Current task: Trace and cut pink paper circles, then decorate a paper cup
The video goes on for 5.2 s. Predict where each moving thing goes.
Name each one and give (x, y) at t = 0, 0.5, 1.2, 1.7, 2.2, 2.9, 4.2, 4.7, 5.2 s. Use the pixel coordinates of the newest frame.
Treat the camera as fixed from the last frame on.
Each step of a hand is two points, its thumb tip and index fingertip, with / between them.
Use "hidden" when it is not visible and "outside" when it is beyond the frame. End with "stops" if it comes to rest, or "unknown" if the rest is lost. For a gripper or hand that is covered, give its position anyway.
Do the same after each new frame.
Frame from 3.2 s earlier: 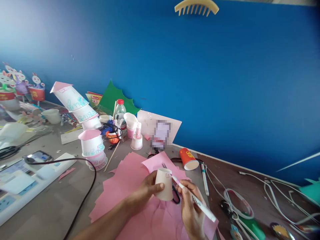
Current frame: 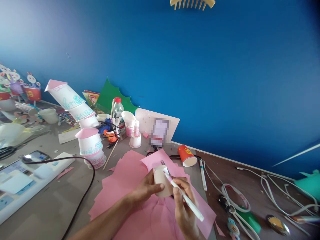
white marker with pink tip: (185, 197) (183, 198) (184, 196) (187, 191) (187, 195) (187, 194) (191, 193) (188, 192) (184, 198)
left hand: (167, 186)/(171, 174) (168, 186)/(167, 174) (169, 187)/(169, 176) (168, 187)/(168, 173) (168, 186)/(170, 175) (167, 186)/(169, 172) (167, 188)/(168, 172) (164, 181)/(169, 170) (167, 188)/(168, 172)
right hand: (176, 187)/(173, 183) (174, 188)/(171, 184) (177, 186)/(173, 183) (180, 181)/(176, 180) (181, 184)/(175, 183) (180, 183)/(175, 183) (186, 183)/(178, 181) (182, 186)/(177, 176) (177, 189)/(172, 180)

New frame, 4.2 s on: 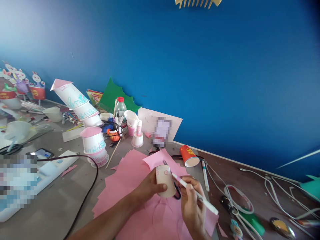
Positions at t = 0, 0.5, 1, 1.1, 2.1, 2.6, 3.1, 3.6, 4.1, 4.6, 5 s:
white marker with pink tip: (194, 193) (191, 192) (187, 198) (187, 197) (187, 198) (189, 197) (187, 199) (186, 199) (186, 199) (188, 199) (188, 197)
left hand: (170, 188)/(171, 172) (167, 180)/(172, 170) (170, 188)/(171, 172) (171, 188)/(171, 172) (169, 187)/(169, 170) (168, 184)/(171, 171) (172, 188)/(171, 173) stops
right hand: (189, 183)/(181, 181) (185, 186)/(180, 176) (181, 189)/(175, 180) (181, 189)/(174, 180) (180, 189)/(173, 181) (183, 187)/(176, 179) (179, 189)/(173, 181) (178, 189)/(172, 180) (178, 188)/(171, 180) (179, 188)/(173, 182) (180, 187)/(174, 180)

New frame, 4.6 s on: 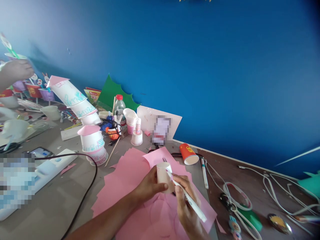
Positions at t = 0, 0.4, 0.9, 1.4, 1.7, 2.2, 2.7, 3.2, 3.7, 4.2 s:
white marker with pink tip: (187, 196) (187, 194) (191, 190) (188, 195) (187, 195) (190, 193) (189, 192) (191, 190) (187, 196) (185, 198)
right hand: (179, 186)/(172, 179) (179, 184)/(173, 178) (183, 179)/(178, 177) (179, 185)/(173, 180) (179, 185)/(172, 180) (182, 182)/(175, 179) (182, 181)/(176, 179) (186, 181)/(180, 175) (180, 186)/(174, 180) (178, 189)/(172, 181)

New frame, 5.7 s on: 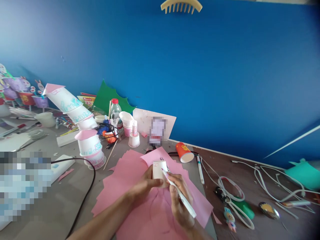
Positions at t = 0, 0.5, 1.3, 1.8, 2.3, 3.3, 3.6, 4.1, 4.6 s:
white paper cup with pink drawings: (160, 174) (160, 173) (159, 174) (162, 174) (160, 173) (163, 171) (161, 169) stops
left hand: (165, 181)/(166, 169) (164, 182)/(166, 168) (163, 183)/(165, 169) (163, 183)/(167, 169) (167, 182)/(167, 170) (162, 174)/(168, 159) (160, 172)/(165, 160) stops

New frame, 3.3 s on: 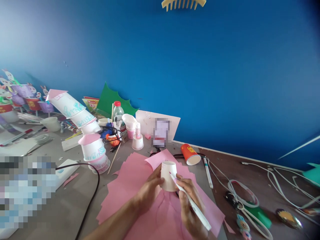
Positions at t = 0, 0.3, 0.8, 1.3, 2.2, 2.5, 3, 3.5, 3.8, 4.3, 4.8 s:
white paper cup with pink drawings: (169, 176) (166, 174) (165, 172) (165, 172) (165, 172) (164, 170) (164, 169) (162, 168) (161, 167) (154, 162) (148, 160)
white marker with pink tip: (190, 201) (190, 200) (189, 199) (190, 199) (191, 197) (193, 193) (195, 189) (195, 189) (196, 190) (189, 182) (171, 186)
left hand: (168, 179)/(173, 163) (166, 177)/(170, 163) (166, 176)/(169, 163) (165, 175)/(168, 163) (165, 176)/(168, 163) (162, 173)/(167, 163) (161, 171)/(167, 166) (157, 169)/(162, 167) (155, 167)/(160, 168) (155, 167)/(147, 156) (151, 164)/(142, 153)
right hand: (181, 191)/(175, 183) (181, 190)/(175, 183) (181, 189)/(174, 183) (181, 189)/(174, 185) (182, 187)/(176, 183) (186, 183)/(179, 181) (188, 178)/(181, 179) (188, 179)/(181, 180) (189, 180)/(181, 184) (183, 174)/(179, 165) (167, 188)/(163, 174)

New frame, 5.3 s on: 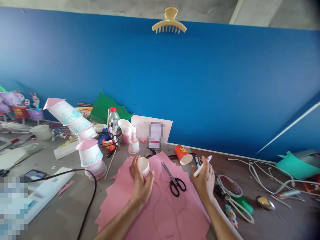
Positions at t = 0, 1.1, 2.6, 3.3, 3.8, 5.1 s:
white marker with pink tip: (202, 166) (201, 171) (175, 192) (172, 186) (186, 181) (182, 191)
white marker with teal band: (198, 165) (197, 168) (165, 185) (168, 183) (166, 194) (172, 215)
left hand: (152, 170)/(141, 156) (168, 194)/(177, 193) (159, 173)/(158, 180) (164, 175)/(160, 183) (155, 169)/(158, 175) (172, 181)/(171, 195)
right hand: (195, 165)/(202, 156) (201, 169)/(199, 164) (164, 185)/(159, 188) (170, 181)/(165, 187) (174, 178)/(173, 177) (171, 177)/(171, 189)

